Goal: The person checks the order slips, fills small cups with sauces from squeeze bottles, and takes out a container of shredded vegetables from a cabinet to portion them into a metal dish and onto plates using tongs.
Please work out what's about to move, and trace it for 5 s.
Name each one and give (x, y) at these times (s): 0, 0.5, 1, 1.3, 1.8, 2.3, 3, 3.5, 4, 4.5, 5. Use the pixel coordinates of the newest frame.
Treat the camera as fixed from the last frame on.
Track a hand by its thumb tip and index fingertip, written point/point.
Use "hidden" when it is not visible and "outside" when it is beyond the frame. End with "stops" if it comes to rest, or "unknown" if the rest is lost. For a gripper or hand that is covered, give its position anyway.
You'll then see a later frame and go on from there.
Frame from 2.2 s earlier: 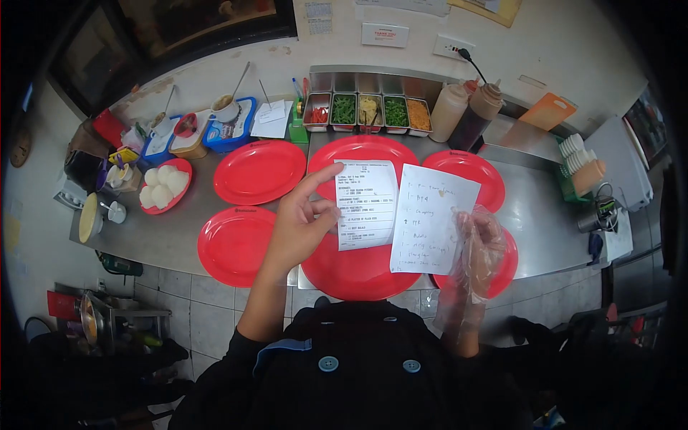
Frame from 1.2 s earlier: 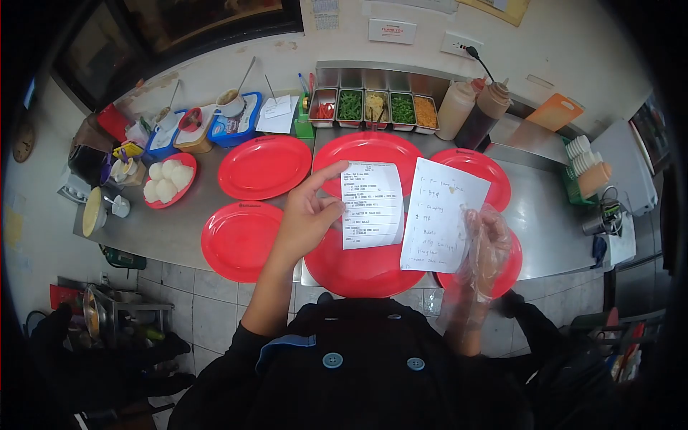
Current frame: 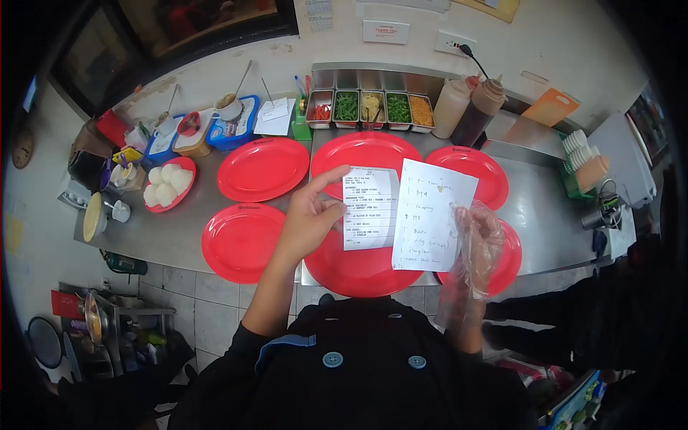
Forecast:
handwritten order slip: (432, 217) (433, 217) (433, 218) (405, 224) (395, 235) (396, 225) (405, 205) (412, 209) (407, 214) (425, 212) (471, 230)
left hand: (344, 205)/(347, 166) (344, 205)/(348, 167) (342, 207)/(345, 168) (370, 209)/(364, 178) (373, 201)/(371, 182) (375, 194)/(375, 177) (295, 111)/(289, 109) (302, 112)/(291, 121) (297, 124)/(295, 128) (418, 160)/(423, 160) (464, 190)/(463, 169)
right hand: (463, 209)/(465, 209) (464, 209)/(466, 210) (464, 211)/(465, 211) (439, 212)/(442, 210) (412, 220)/(407, 211) (411, 207)/(407, 200) (418, 195)/(416, 193) (426, 200)/(425, 197) (422, 205)/(420, 201) (440, 206)/(437, 197) (486, 221)/(480, 210)

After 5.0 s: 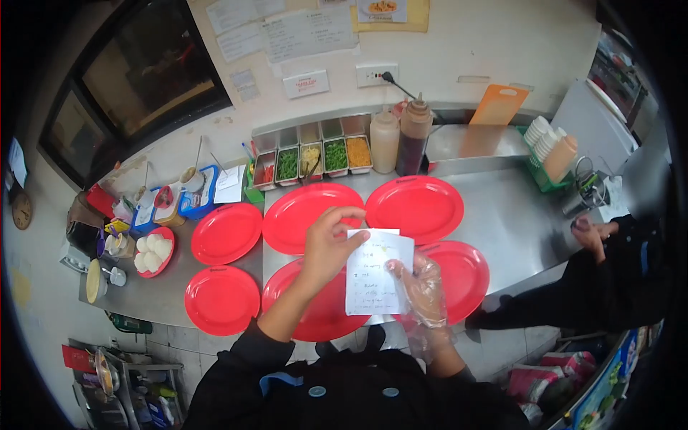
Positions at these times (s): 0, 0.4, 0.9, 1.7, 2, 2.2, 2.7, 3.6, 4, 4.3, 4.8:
handwritten order slip: (378, 273) (383, 302) (407, 276) hidden hidden hidden hidden hidden hidden hidden hidden
left hand: (367, 235)/(363, 214) (357, 258)/(354, 246) (320, 297)/(310, 281) (359, 255)/(350, 248) (342, 278)/(332, 266) (335, 305)/(326, 299) (307, 341)/(296, 336) (537, 152)/(546, 141) (551, 148)/(559, 139) stops
right hand: (391, 261)/(387, 250) (399, 287)/(398, 267) (470, 285)/(466, 258) unknown

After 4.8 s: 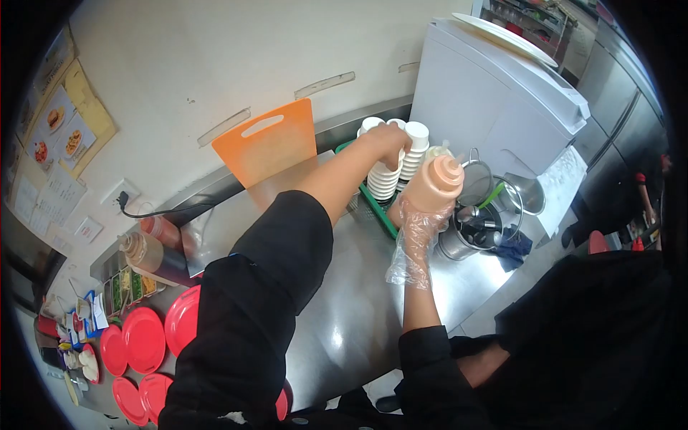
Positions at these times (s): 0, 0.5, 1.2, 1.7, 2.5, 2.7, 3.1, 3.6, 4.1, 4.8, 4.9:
orange sauce squeeze bottle: (428, 193) (428, 194) (432, 202) hidden hidden hidden hidden hidden (254, 371) (406, 188) (407, 187)
small white sauce cup: (396, 154) (397, 124) (378, 127) (222, 315) (211, 364) (207, 364) (211, 365) (215, 365) (203, 368) (136, 361) (138, 380)
left hand: (389, 168)/(407, 147) (402, 143)/(401, 103) (385, 148)/(364, 105) (241, 341)/(187, 277) (222, 391)/(174, 329) (220, 393)/(171, 333) unknown
right hand: (404, 192)/(450, 188) (402, 191)/(451, 185) (400, 208)/(456, 175) unknown

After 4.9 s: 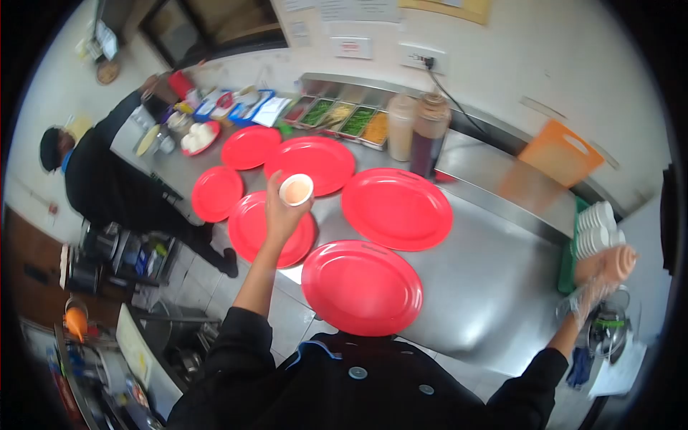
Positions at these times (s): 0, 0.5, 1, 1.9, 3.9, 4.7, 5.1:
small white sauce cup: (296, 190) (247, 211) (242, 214) stops
larger white sauce cup: hidden hidden hidden (622, 239) (529, 333) (258, 189) (251, 181)
left hand: (312, 198)/(281, 169) (261, 212)/(224, 187) (603, 215)/(611, 206) (623, 254)/(625, 243) (282, 342)/(274, 330) (270, 205)/(248, 168) (258, 198)/(245, 158)
right hand: (602, 254)/(617, 262) (593, 270)/(599, 269) (582, 273)/(603, 277) (583, 284)/(602, 282) (535, 339)/(543, 326) (400, 129)/(437, 121) (409, 127)/(447, 122)

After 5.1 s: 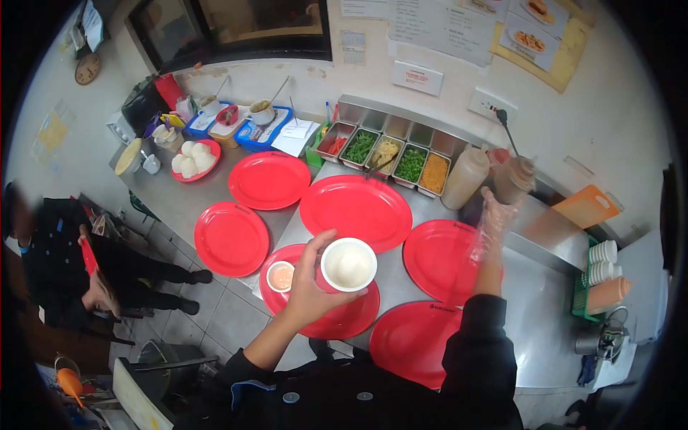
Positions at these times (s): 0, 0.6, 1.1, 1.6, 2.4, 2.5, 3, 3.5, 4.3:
larger white sauce cup: (348, 266) (307, 281) (285, 311) (275, 317) (289, 315) (291, 315) (326, 304) (340, 299) (333, 285)
dark sauce squeeze bottle: (501, 189) (487, 245) (471, 281) (454, 278) (452, 282) (458, 280) (496, 265) (507, 266) (487, 256)
left hand: (362, 289)/(332, 229) (325, 318)/(272, 201) (302, 351)/(260, 231) (289, 354)/(254, 244) unknown
right hand: (485, 185)/(517, 184) (482, 256)/(518, 199) (491, 284)/(448, 249) (480, 290)/(351, 280) (476, 294)/(353, 281) (479, 291)/(360, 279) (495, 282)/(429, 255) (515, 279)/(459, 247) (500, 263)/(460, 225)

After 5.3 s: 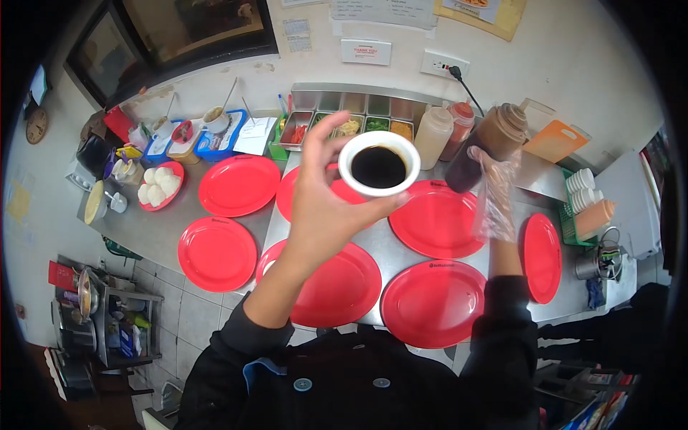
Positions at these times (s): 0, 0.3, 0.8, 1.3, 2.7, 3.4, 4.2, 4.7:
larger white sauce cup: (378, 164) (323, 193) (265, 230) (245, 234) (240, 226) (236, 223) (245, 196) (284, 167)
dark sauce squeeze bottle: (486, 148) (467, 143) (451, 137) stops
small metal tongs: (343, 144) (343, 144) (343, 144) (355, 123) (358, 127) (330, 142) (317, 194) (327, 183)
pinch of pale shredded vegetables: hidden hidden hidden hidden hidden (293, 143) (290, 203) (291, 200)
left hand: (401, 196)/(344, 113) (346, 214)/(291, 153) (285, 243)/(237, 205) (266, 246)/(221, 212) (260, 238)/(217, 205) (256, 232)/(213, 202) (261, 203)/(229, 173) (290, 178)/(271, 147)
right hand: (473, 149)/(496, 129) (460, 137)/(489, 124) (367, 123)/(376, 117) (364, 119)/(364, 113) (370, 127)/(372, 128) (354, 142)/(356, 133) (339, 190)/(334, 180) (341, 194)/(340, 181)

